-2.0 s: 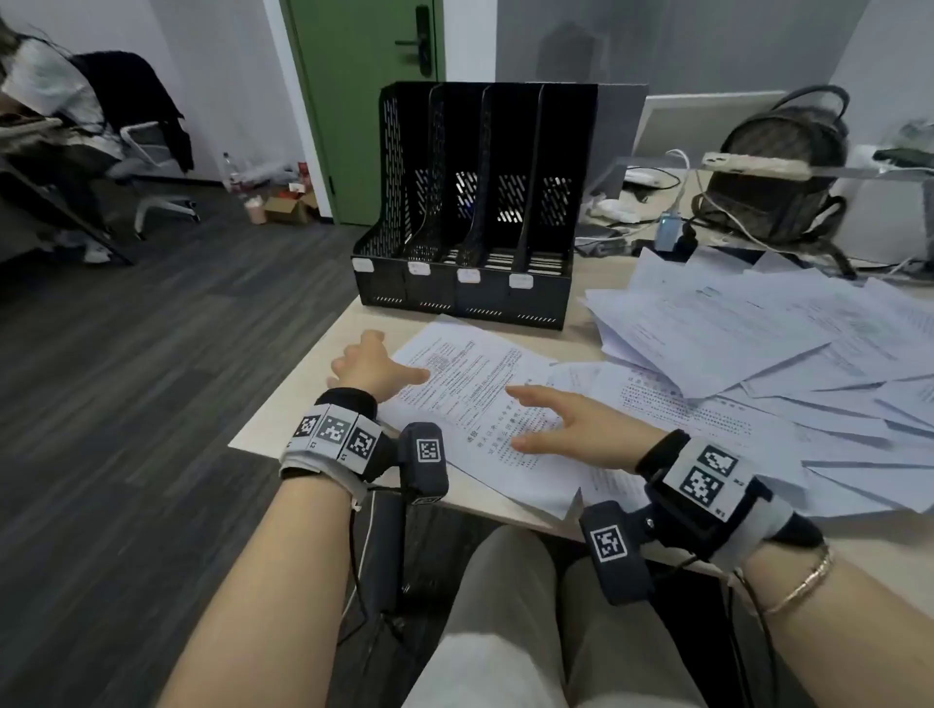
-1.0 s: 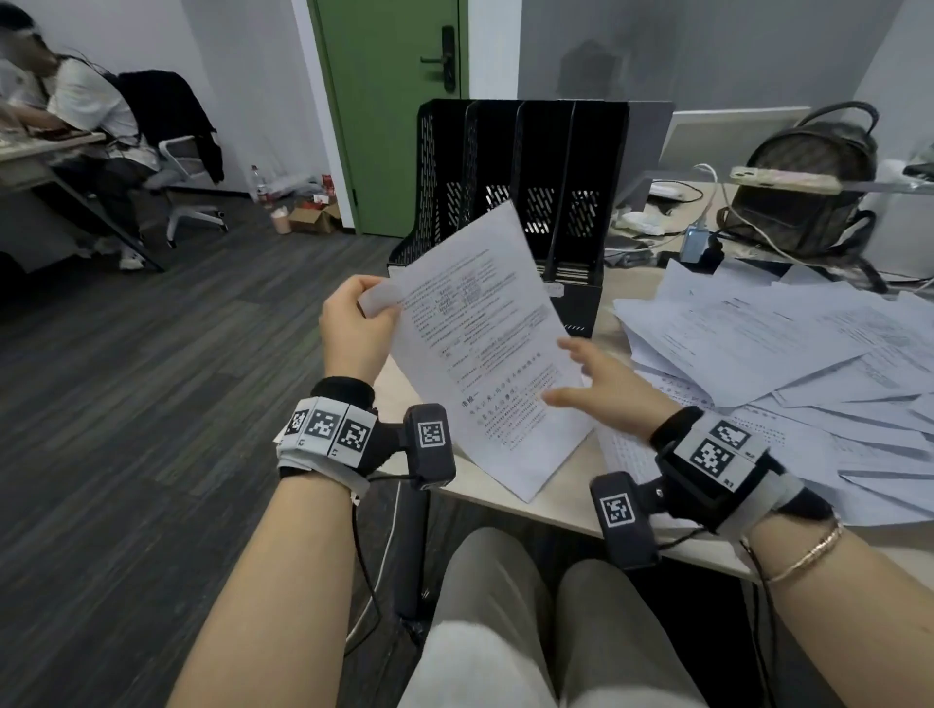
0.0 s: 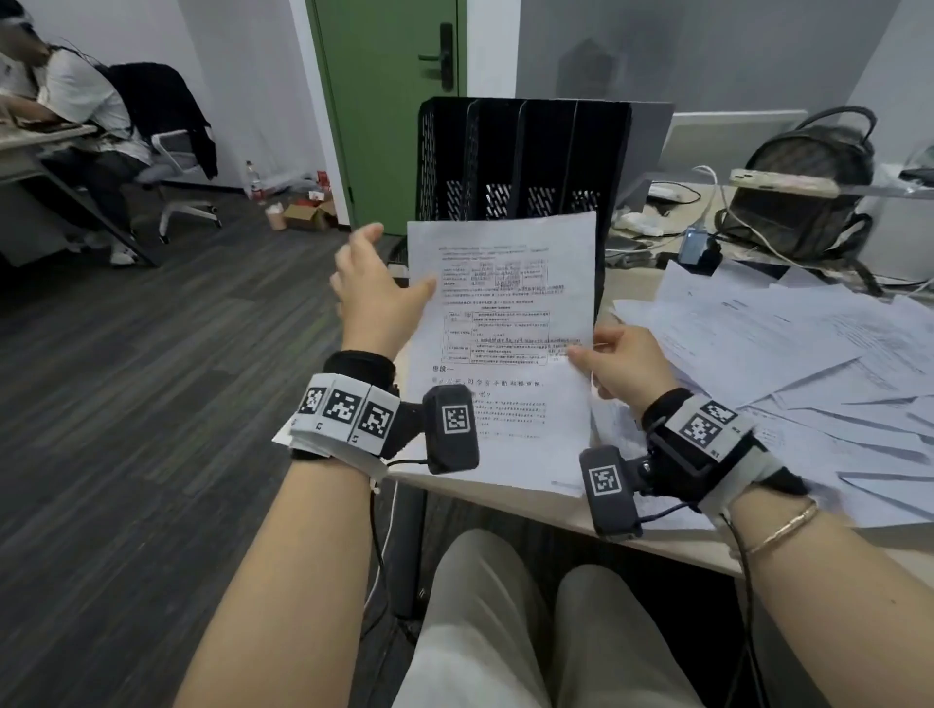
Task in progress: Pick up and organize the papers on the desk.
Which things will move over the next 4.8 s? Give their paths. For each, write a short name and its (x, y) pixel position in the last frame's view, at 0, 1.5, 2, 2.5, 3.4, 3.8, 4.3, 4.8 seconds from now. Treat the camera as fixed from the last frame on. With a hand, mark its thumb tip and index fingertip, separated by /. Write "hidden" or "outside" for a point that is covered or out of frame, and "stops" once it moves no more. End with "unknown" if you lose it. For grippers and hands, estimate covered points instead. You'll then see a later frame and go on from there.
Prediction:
printed sheet with tables: (501, 347) (391, 383) stops
printed sheet with sparse text: (751, 339) (751, 339) (751, 339) (751, 339) (787, 373) (772, 289) (744, 284) (581, 305)
left hand: (429, 273)/(380, 228) (546, 363)/(519, 294) (658, 363)/(615, 297) (677, 362)/(643, 319) (679, 391)/(699, 387) (653, 337)/(700, 316) (637, 347)/(663, 321) (486, 330)/(511, 287)
right hand: (571, 346)/(564, 343) (605, 382)/(599, 353) (679, 401)/(685, 373) (687, 412)/(698, 392) (878, 402)/(832, 424) (868, 400)/(895, 356) (828, 395)/(811, 366) (668, 389)/(652, 358)

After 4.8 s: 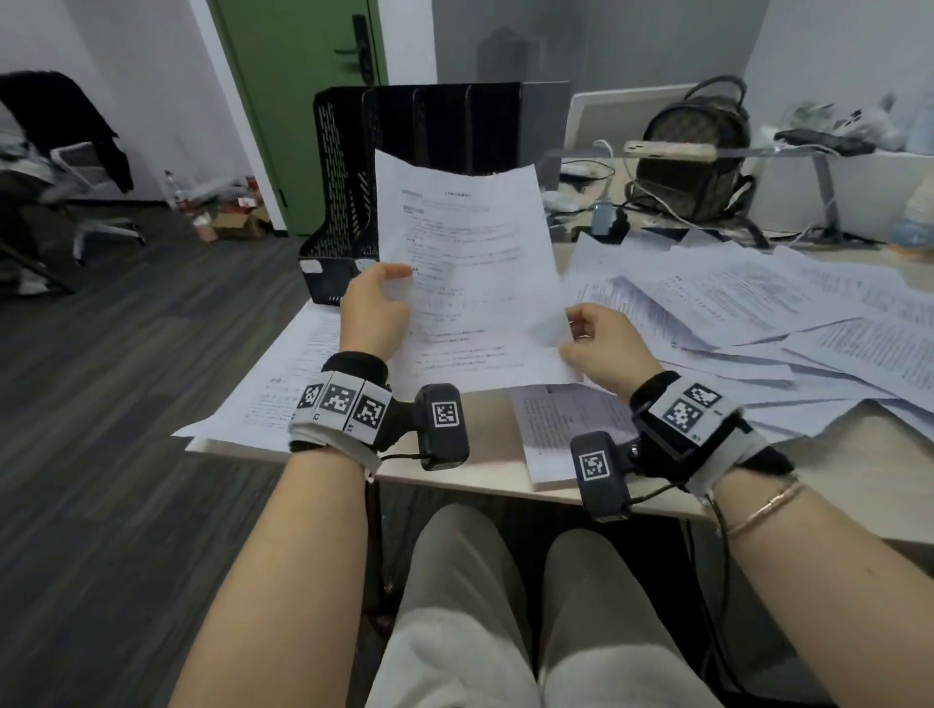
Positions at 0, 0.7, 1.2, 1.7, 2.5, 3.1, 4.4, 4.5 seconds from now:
printed sheet with sparse text: (470, 277) (408, 368) (449, 383) (452, 376) stops
printed sheet with tables: (635, 382) (635, 382) (635, 382) (635, 382) (635, 382) (636, 371) (573, 236) (587, 248)
left hand: (385, 312)/(408, 268) (333, 343)/(357, 333) (392, 390)/(365, 351) (407, 389)/(365, 360) (565, 354)/(536, 324) (560, 358)/(567, 343) (490, 330)/(507, 282) (510, 334)/(531, 288)
right hand: (564, 349)/(549, 323) (472, 413)/(460, 387) (467, 457)/(452, 426) (474, 453)/(455, 411) (620, 419)/(610, 402) (657, 411)/(648, 407) (652, 340)/(652, 313) (665, 353)/(660, 328)

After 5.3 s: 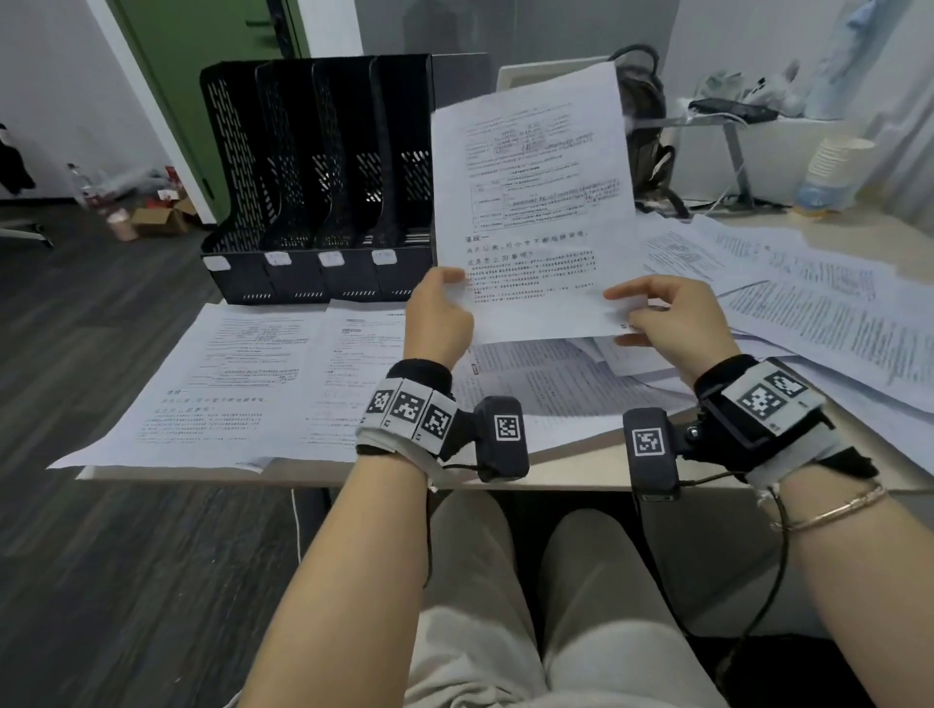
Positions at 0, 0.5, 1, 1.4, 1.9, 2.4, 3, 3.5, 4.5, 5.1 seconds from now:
printed sheet with tables: (537, 207) (439, 240) (310, 247) (227, 283) (210, 344) (207, 362) (215, 380) stops
printed sheet with tables: (543, 289) (543, 289) (543, 289) (543, 289) (543, 289) (543, 289) (543, 289) (543, 289) (538, 312) (467, 215)
left hand: (445, 318)/(459, 270) (383, 279)/(372, 272) (236, 314)/(238, 292) (133, 335)/(142, 311) (136, 365)/(124, 338) (251, 410)/(225, 391) (269, 369)/(244, 333) (412, 301)/(398, 284) (490, 290)/(488, 313) (363, 243)/(373, 194)
right hand: (636, 319)/(605, 295) (571, 334)/(523, 319) (420, 297)/(434, 252) (325, 327)/(319, 294) (285, 376)/(287, 356) (266, 382)/(282, 367) (328, 419)/(326, 351) (457, 345)/(461, 315) (523, 369)/(519, 366) (571, 296)/(561, 285)

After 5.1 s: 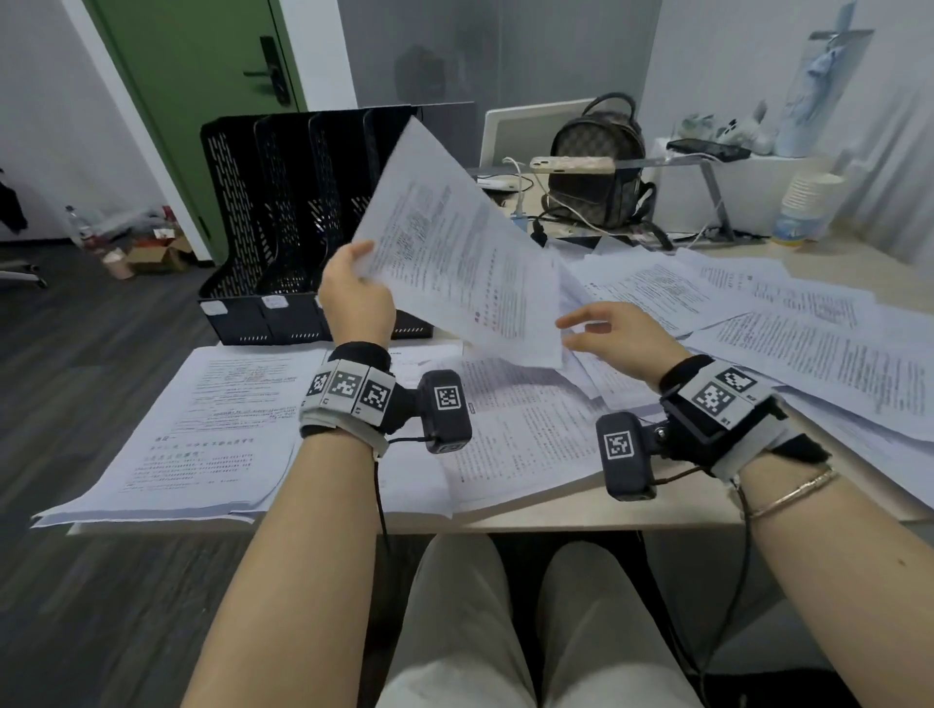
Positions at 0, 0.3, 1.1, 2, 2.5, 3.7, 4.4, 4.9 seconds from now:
printed sheet with tables: (460, 255) (437, 198) (571, 276) (591, 282) (475, 291) (197, 340) (190, 417) (208, 433)
left hand: (359, 290)/(369, 243) (342, 268)/(344, 212) (437, 230)/(456, 199) (523, 352)/(502, 301) (400, 341)/(392, 278) (97, 386)/(134, 334) (153, 397)/(151, 375) (239, 358)/(245, 341)
right hand: (563, 336)/(552, 324) (582, 311)/(572, 293) (680, 302)/(669, 303) (700, 344)/(675, 327) (580, 344)/(576, 295) (312, 369)/(309, 338) (272, 431)/(291, 404) (302, 385)/(312, 367)

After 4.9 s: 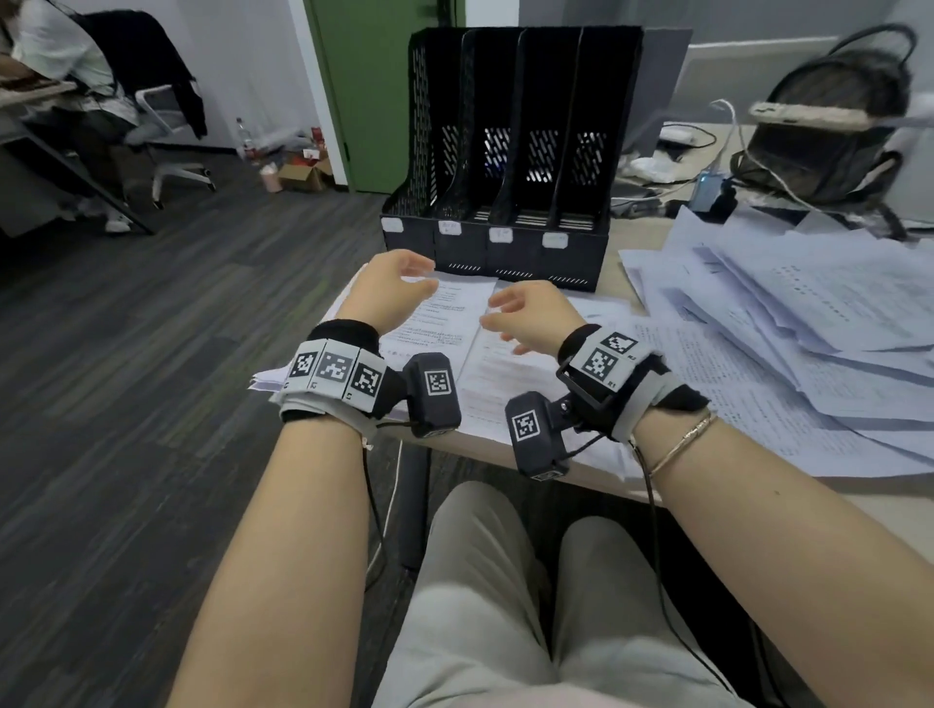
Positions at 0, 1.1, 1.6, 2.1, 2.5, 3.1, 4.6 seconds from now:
two-column printed sheet: (737, 394) (737, 394) (686, 309) (669, 163) (800, 191) (853, 176) (851, 226)
left hand: (433, 276)/(435, 260) (627, 355)/(594, 330) (582, 268)/(583, 273) (536, 175)/(531, 177) (671, 120)/(668, 133) (738, 161)/(661, 68) (722, 282)/(738, 234)
right hand: (482, 313)/(488, 298) (728, 384)/(726, 369) (758, 340)/(750, 323) (775, 306)/(771, 282) (908, 227)/outside outside outside/(910, 327)

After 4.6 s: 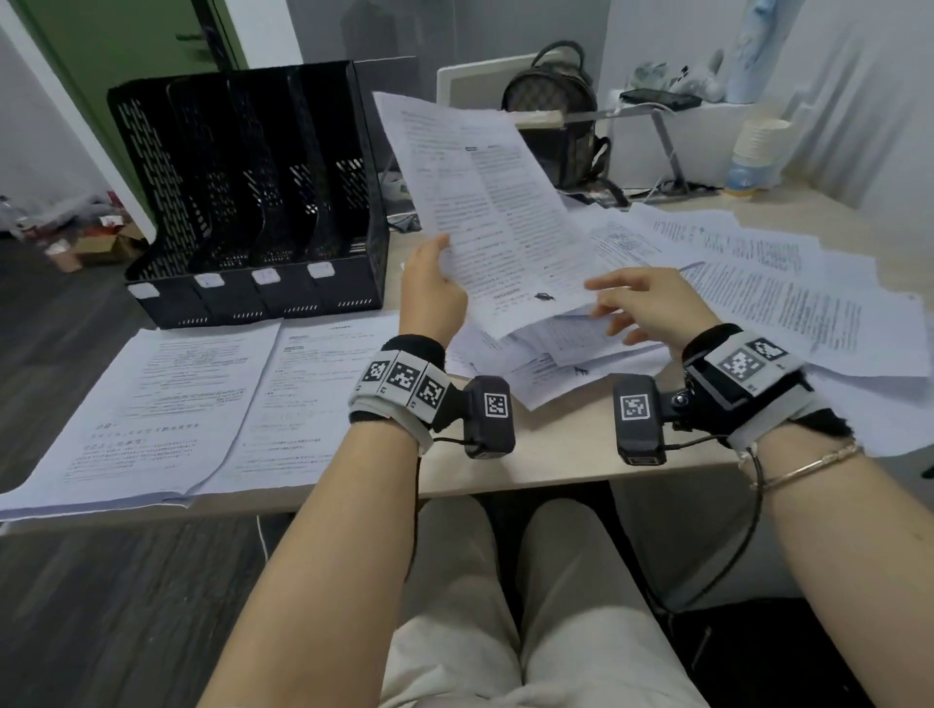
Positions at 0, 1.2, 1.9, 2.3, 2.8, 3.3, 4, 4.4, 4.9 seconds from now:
two-column printed sheet: (489, 216) outside outside outside outside outside stops
printed sheet with dense paragraphs: (788, 307) (788, 307) (788, 307) (725, 294) (705, 294) (650, 290) (631, 283) (653, 288) (676, 261)
loose pile of printed papers: (671, 292) (671, 292) (648, 297) (608, 295) (616, 291) (580, 289) (558, 281) stops
left hand: (442, 280)/(446, 235) (847, 275)/(813, 213) (849, 427)/(823, 381) (727, 403)/(728, 360) (864, 415)/(843, 365) (804, 401)/(782, 358) (780, 345)/(775, 315) (663, 300)/(652, 277) (635, 289)/(626, 274)
right hand: (603, 295)/(585, 283) outside outside outside outside/(933, 350) (914, 389)/(926, 381) (867, 369)/(869, 342) (717, 322)/(715, 295) (747, 295)/(733, 287)

